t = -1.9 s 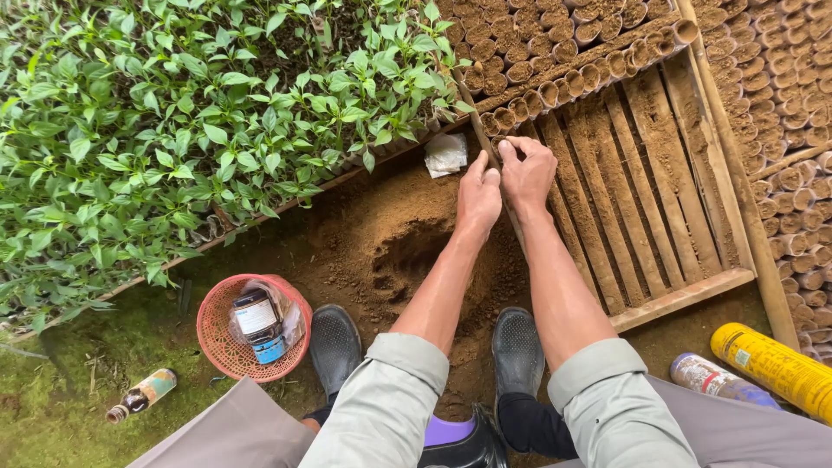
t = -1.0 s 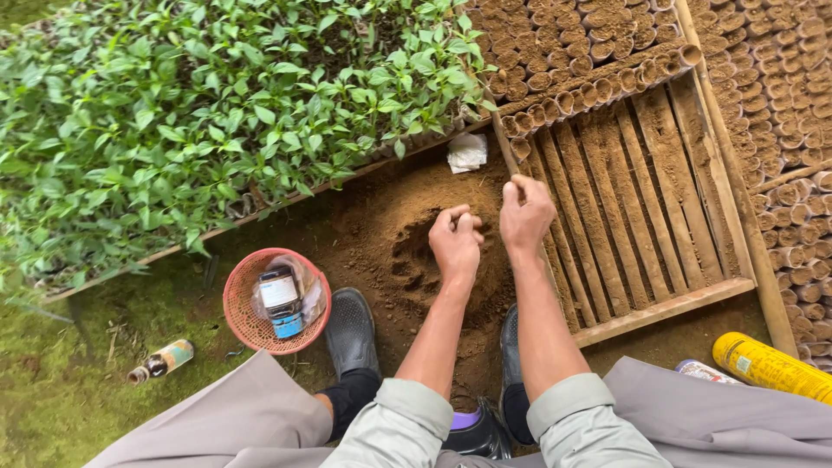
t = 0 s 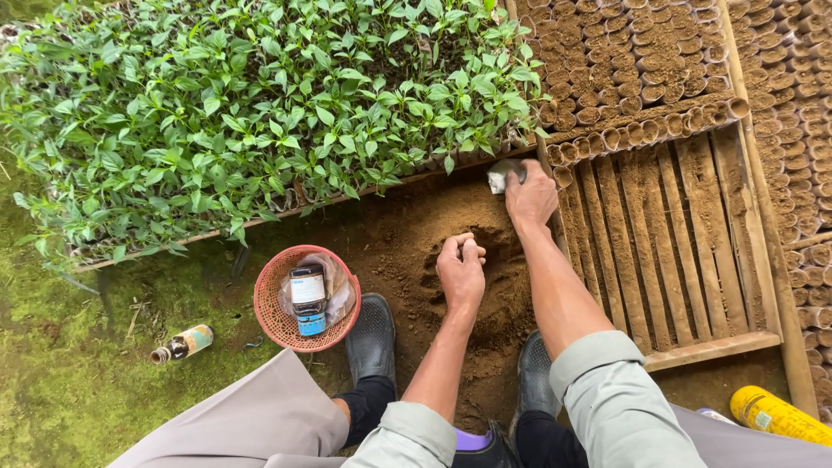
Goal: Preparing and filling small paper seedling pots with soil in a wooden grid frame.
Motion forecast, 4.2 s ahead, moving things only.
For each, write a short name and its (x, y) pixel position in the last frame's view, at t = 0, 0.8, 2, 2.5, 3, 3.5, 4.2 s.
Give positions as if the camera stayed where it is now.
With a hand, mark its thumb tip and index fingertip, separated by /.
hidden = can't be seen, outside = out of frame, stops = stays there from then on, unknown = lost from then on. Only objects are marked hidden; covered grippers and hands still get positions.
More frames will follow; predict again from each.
small translucent seedling pot sleeve: hidden (509, 216) (483, 265) (482, 269) (478, 274) (472, 266) (443, 261)
left hand: (469, 243)/(473, 236) (469, 245)/(474, 244) (481, 273)/(475, 278) (477, 273)/(474, 277) (471, 274)/(468, 265) (460, 271)/(461, 272) (436, 263)/(436, 265)
right hand: (513, 173)/(519, 167) (523, 222)/(520, 227) (475, 268)/(487, 269) (485, 274)/(486, 276) (480, 280)/(480, 284) (476, 278)/(478, 277) (454, 265)/(468, 258)

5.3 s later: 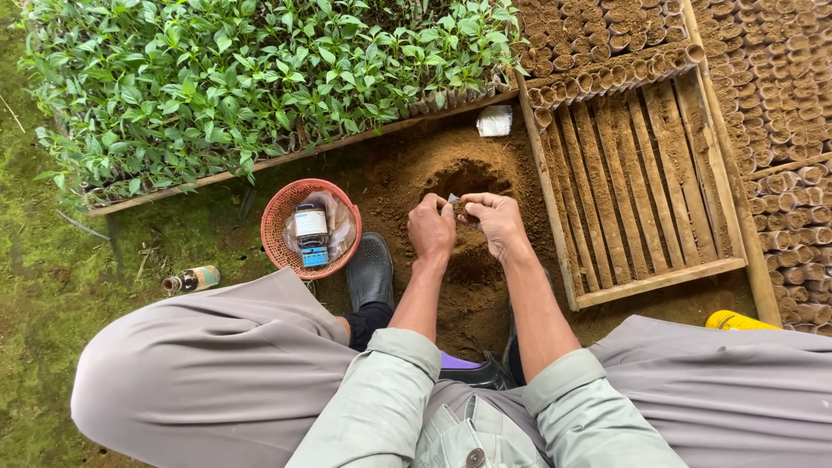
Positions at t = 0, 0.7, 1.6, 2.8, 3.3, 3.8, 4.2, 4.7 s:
left hand: (450, 208)/(449, 209) (457, 210)/(457, 211) (440, 213)/(448, 220) (426, 197)/(435, 190) (427, 193)/(435, 186) (433, 195)/(439, 186) (434, 195)/(441, 185) (440, 195)/(444, 185)
right hand: (469, 205)/(465, 195) (471, 207)/(465, 195) (468, 214)/(462, 211) (449, 240)/(463, 215) (466, 231)/(463, 223) (464, 198)/(460, 192) (464, 197)/(459, 188) (467, 195)/(464, 185)

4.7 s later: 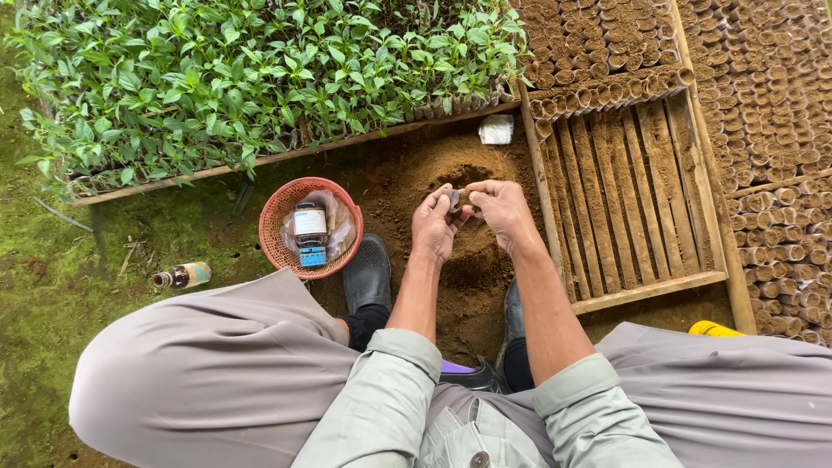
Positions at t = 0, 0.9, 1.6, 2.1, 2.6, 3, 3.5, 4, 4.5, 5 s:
small translucent seedling pot sleeve: (454, 202) (457, 206) (447, 201) (436, 196) (440, 193) (448, 193) (448, 194) (452, 195) (452, 201) (438, 198)
left hand: (442, 195)/(447, 185) (443, 198)/(448, 188) (436, 196)/(444, 189) (427, 191)/(434, 187) (431, 186)/(440, 183) (435, 189)/(444, 179) (439, 191)/(445, 180) (440, 191)/(445, 180) (438, 190)/(447, 181) (427, 190)/(433, 186)
right hand: (474, 197)/(469, 186) (464, 214)/(456, 207) (466, 202)/(458, 194) (449, 238)/(455, 212) (458, 230)/(457, 233) (480, 200)/(479, 194) (472, 190)/(467, 180) (472, 189)/(464, 177) (466, 211)/(448, 194) (453, 240)/(467, 210)

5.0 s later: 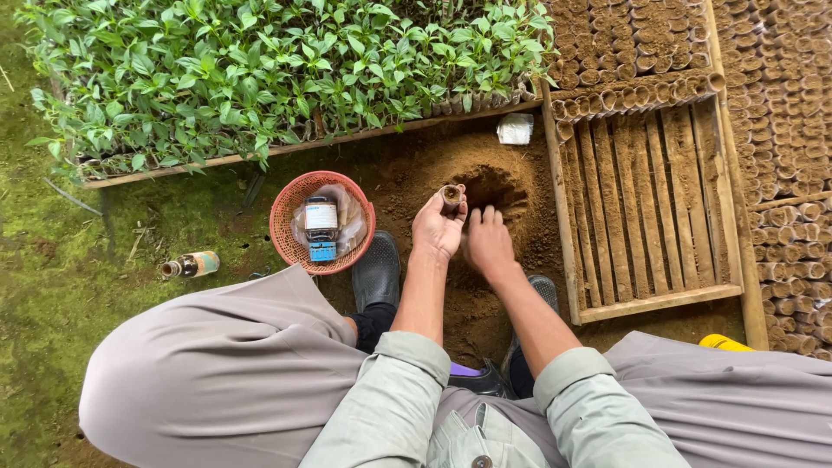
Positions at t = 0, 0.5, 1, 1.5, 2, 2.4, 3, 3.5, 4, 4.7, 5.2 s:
small translucent seedling pot sleeve: (451, 199) (457, 196) (465, 198) (471, 199) (467, 196) (459, 197) (461, 198) (467, 199) (468, 201) (489, 195) (559, 166)
left hand: (440, 190)/(447, 187) (444, 189)/(452, 183) (451, 192)/(454, 182) (459, 194)/(462, 185) (454, 193)/(461, 182) (444, 189)/(453, 182) (446, 187)/(455, 180) (452, 188)/(457, 179) (456, 186)/(462, 178) (472, 185)/(480, 176) (554, 162)/(543, 154)
right hand: (463, 241)/(479, 212) (472, 238)/(468, 231) (482, 193)/(479, 181) (493, 201)/(478, 183) (476, 203)/(472, 202) (466, 244)/(472, 230) (486, 213)/(487, 202) (481, 195)/(474, 183) (468, 193)/(476, 187) (491, 190)/(496, 184) (568, 164)/(568, 159)

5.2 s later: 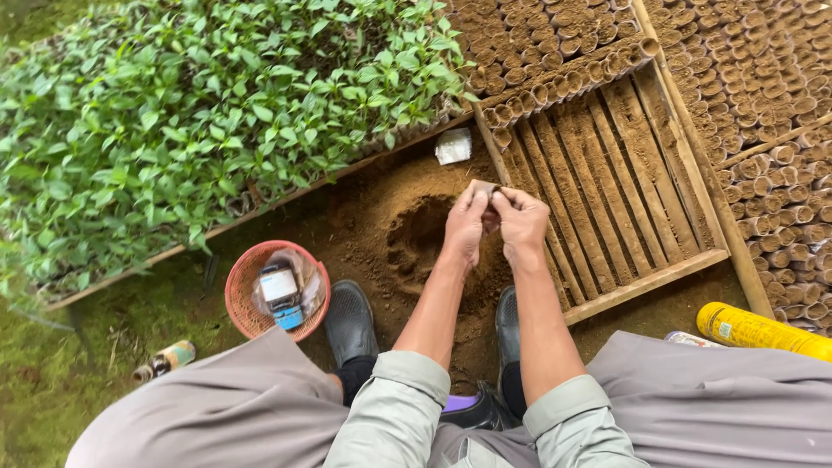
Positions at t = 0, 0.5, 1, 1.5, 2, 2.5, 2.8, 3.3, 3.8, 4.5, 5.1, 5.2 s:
small translucent seedling pot sleeve: (489, 195) (518, 135) (517, 131) (507, 130) stops
small translucent seedling pot sleeve: hidden hidden hidden hidden hidden (453, 149) (447, 174) (420, 223) (426, 239) (443, 226) stops
left hand: (484, 191)/(476, 181) (505, 167)/(489, 152) (500, 172)/(485, 156) (447, 189)/(445, 181) (428, 192)/(427, 183) (429, 193)/(430, 184) (428, 198)/(426, 192) (421, 227)/(409, 217) (419, 234)/(406, 220) (436, 242)/(434, 228) (421, 236)/(423, 234) (429, 238)/(429, 228)
right hand: (496, 192)/(497, 185) (522, 135)/(522, 129) (510, 129)/(511, 126) (465, 154)/(456, 148) (457, 157)/(453, 151) (452, 155)/(450, 158) (451, 180)/(445, 184) (422, 228)/(425, 234) (432, 239)/(433, 237) (440, 229)/(443, 233) stops

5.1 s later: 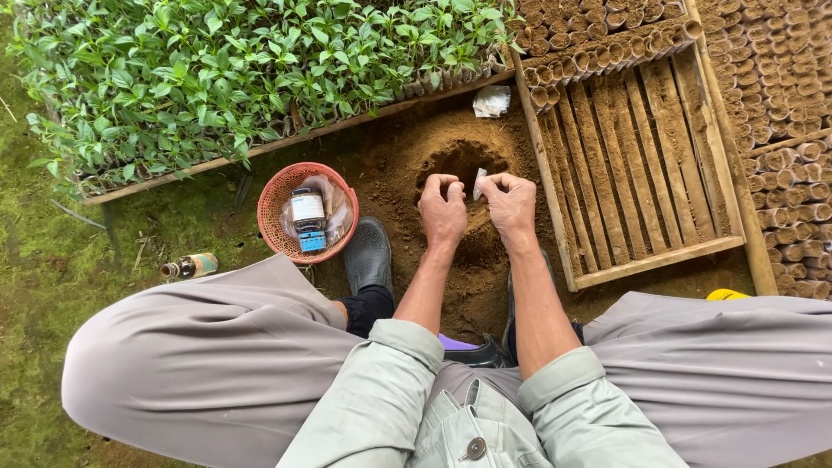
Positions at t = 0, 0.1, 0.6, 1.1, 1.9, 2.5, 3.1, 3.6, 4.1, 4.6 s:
left hand: (455, 186)/(458, 184) (462, 188)/(463, 179) (459, 186)/(462, 185) (465, 191)/(460, 178) (456, 179)/(460, 177) (463, 181)/(462, 181) (460, 183)/(461, 184) (453, 183)/(454, 183) (437, 191)/(437, 190) (463, 197)/(459, 179)

